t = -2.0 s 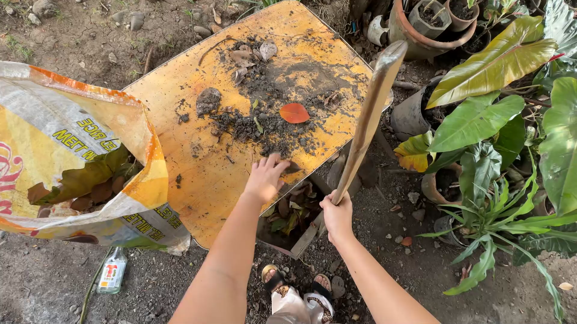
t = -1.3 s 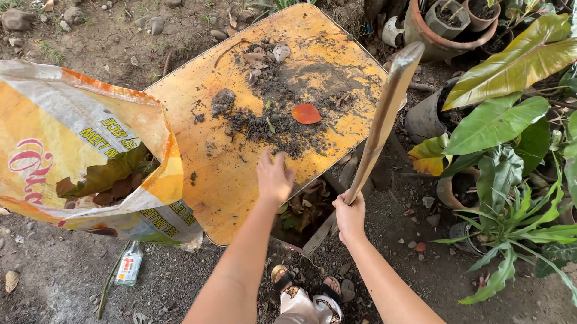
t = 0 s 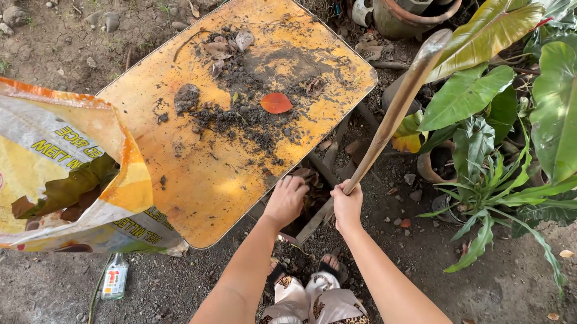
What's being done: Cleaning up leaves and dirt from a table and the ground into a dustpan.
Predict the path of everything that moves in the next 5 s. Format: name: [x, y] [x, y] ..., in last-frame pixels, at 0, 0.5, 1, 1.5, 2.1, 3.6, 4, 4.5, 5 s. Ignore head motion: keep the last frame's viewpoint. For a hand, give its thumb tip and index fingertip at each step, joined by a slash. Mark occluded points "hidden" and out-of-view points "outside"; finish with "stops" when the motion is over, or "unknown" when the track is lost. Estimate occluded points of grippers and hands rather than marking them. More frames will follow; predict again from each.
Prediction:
long-handled metal dustpan: [305, 209] [320, 185] [355, 159] [365, 149] [382, 147] [378, 152] [370, 173] [310, 244] outside
bright orange oval leaf: [276, 103] [283, 107] [355, 130] [316, 179] stops
crumpled brown dry leaf: [315, 86] [315, 86] [315, 86] [323, 84] [372, 119] hidden hidden hidden hidden
left hand: [300, 199]/[306, 192] [293, 141]/[278, 127] [349, 170]/[341, 160] [324, 101]/[310, 89] [367, 118]/[367, 96] [351, 164]/[352, 158] [337, 188]/[338, 179] [273, 234]/[273, 219] [151, 323]/[144, 307]
right hand: [336, 186]/[342, 186] [354, 169]/[362, 167] [376, 140]/[387, 135] [408, 130]/[417, 127] [412, 125]/[421, 121] [411, 134]/[421, 130] [412, 151]/[422, 145] [347, 207]/[356, 204] outside/[177, 313]

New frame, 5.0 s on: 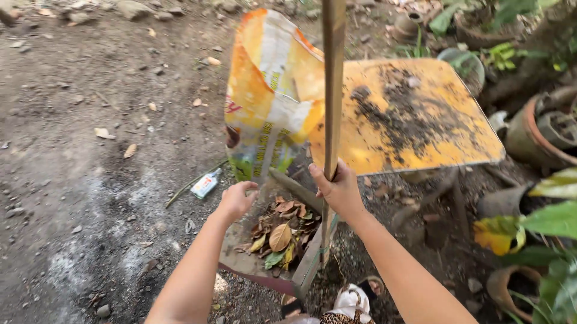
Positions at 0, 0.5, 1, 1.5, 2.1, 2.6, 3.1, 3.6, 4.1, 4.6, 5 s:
long-handled metal dustpan: [275, 236] [295, 169] [381, 139] [367, 56] [325, 87] [313, 71] [302, 77] [320, 60] [344, 105] [374, 161] [403, 216]
yellow and white rice sack: [270, 95] [270, 95] [270, 95] [268, 108] [264, 122] [261, 119] [260, 125] [264, 112] [257, 107] [257, 134] [257, 134]
left hand: [257, 196]/[255, 187] [277, 143]/[276, 136] [329, 124]/[330, 106] [276, 140]/[277, 126] [255, 145]/[257, 143] [263, 145]/[259, 141] [257, 137]/[259, 132] [257, 121]/[257, 119] [242, 101]/[240, 97] [283, 155]/[276, 132] [300, 221]/[290, 207]
right hand: [312, 168]/[320, 174] [397, 24]/[392, 54] outside/[548, 15] outside outside outside outside outside unknown

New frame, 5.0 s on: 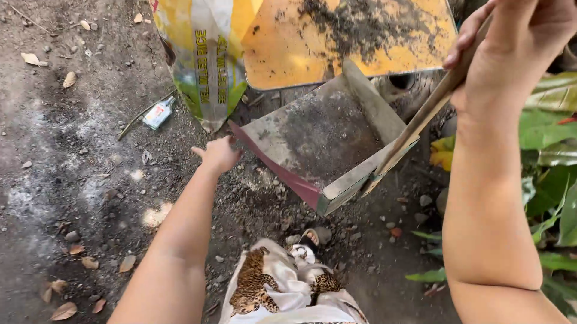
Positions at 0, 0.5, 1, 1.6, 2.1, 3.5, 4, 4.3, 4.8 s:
long-handled metal dustpan: [325, 140] [308, 210] [312, 209] [317, 196] [329, 191] stops
reddish-brown withered leaf: hidden hidden [442, 293] [442, 293] [442, 293] [442, 293] [441, 240] [436, 235] [428, 222]
left hand: [240, 155]/[232, 142] [304, 206]/[306, 184] [340, 215]/[330, 202] [309, 199]/[295, 186] [389, 235]/[378, 221] [429, 292]/[423, 275] [427, 251]/[425, 238] [421, 236]/[420, 229] [416, 222]/[415, 216]
right hand: outside/[487, 21] [320, 181]/[323, 178] [330, 234]/[335, 224] [393, 252]/[394, 252] [394, 228]/[392, 218] [440, 275]/[440, 268] [437, 240]/[432, 233] [427, 230]/[427, 228] [415, 214]/[415, 214]

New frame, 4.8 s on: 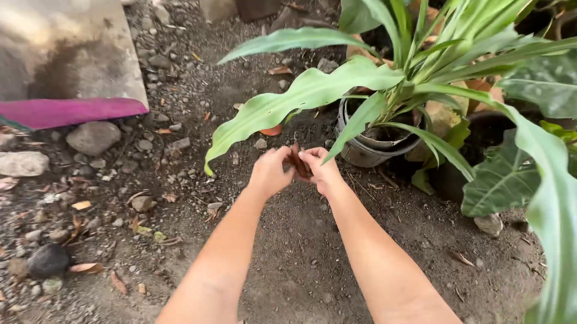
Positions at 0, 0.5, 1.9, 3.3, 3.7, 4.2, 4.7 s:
reddish-brown withered leaf: [299, 162] [292, 132] [132, 165] hidden [109, 201] stops
small red-orange leaf: [271, 130] [213, 99] [144, 178] [149, 186] stops
left hand: [292, 167]/[291, 155] [224, 122]/[216, 106] [113, 195]/[122, 183] [189, 288]/[192, 236] [284, 184]/[259, 144] [305, 144]/[296, 135] [296, 132]/[292, 131]
right hand: [301, 153]/[303, 154] [290, 136]/[300, 132] [143, 169]/[156, 158] outside/[242, 287] [362, 144]/[339, 133] [356, 129]/[347, 126] [327, 143]/[324, 132]

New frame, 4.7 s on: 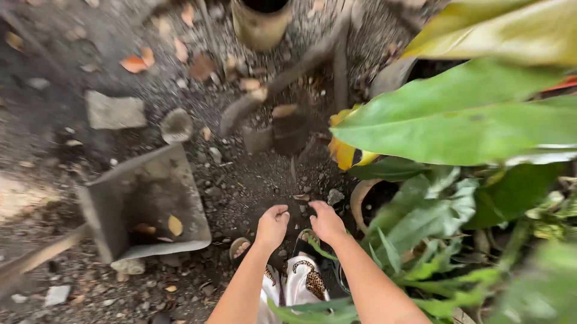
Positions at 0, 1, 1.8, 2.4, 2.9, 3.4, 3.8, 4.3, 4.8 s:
long-handled metal dustpan: [144, 205] [144, 205] [144, 205] [108, 251] [54, 262] outside outside outside outside
small narrow brown leaf: [302, 197] [231, 197] [144, 237] stops
left hand: [286, 215]/[284, 208] [238, 202]/[233, 197] [191, 186]/[184, 182] outside outside outside outside [24, 184]/[45, 184] [142, 158]/[139, 157]
right hand: [312, 218]/[311, 205] [241, 201]/[234, 193] [246, 170]/[249, 162] [92, 227]/[91, 217] [130, 219]/[136, 212] [107, 190]/[121, 181] [76, 188]/[90, 177] [79, 177]/[94, 162] [157, 139]/[166, 131]

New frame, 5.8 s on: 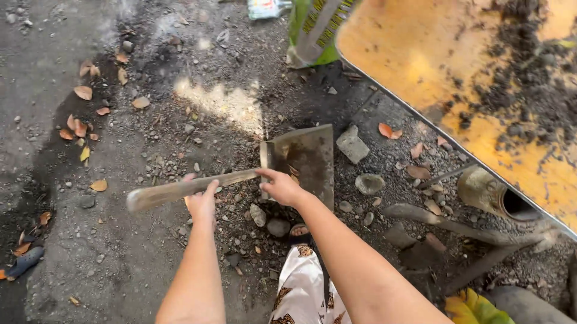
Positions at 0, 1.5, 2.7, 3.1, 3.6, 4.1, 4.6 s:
long-handled metal dustpan: [299, 167] [419, 200] [483, 236] [464, 229] [373, 180] [339, 170] [338, 177]
left hand: [216, 183]/[196, 180] [417, 197]/[411, 181] [508, 211]/[499, 192] [465, 203]/[462, 185] [336, 171]/[334, 163] [323, 171]/[304, 148] [384, 231]/[378, 218]
right hand: [262, 187]/[257, 171] [372, 191]/[370, 183] [429, 207]/[435, 193] [403, 201]/[410, 187] [344, 198]/[354, 179] [372, 206]/[378, 197] [394, 214]/[395, 210]

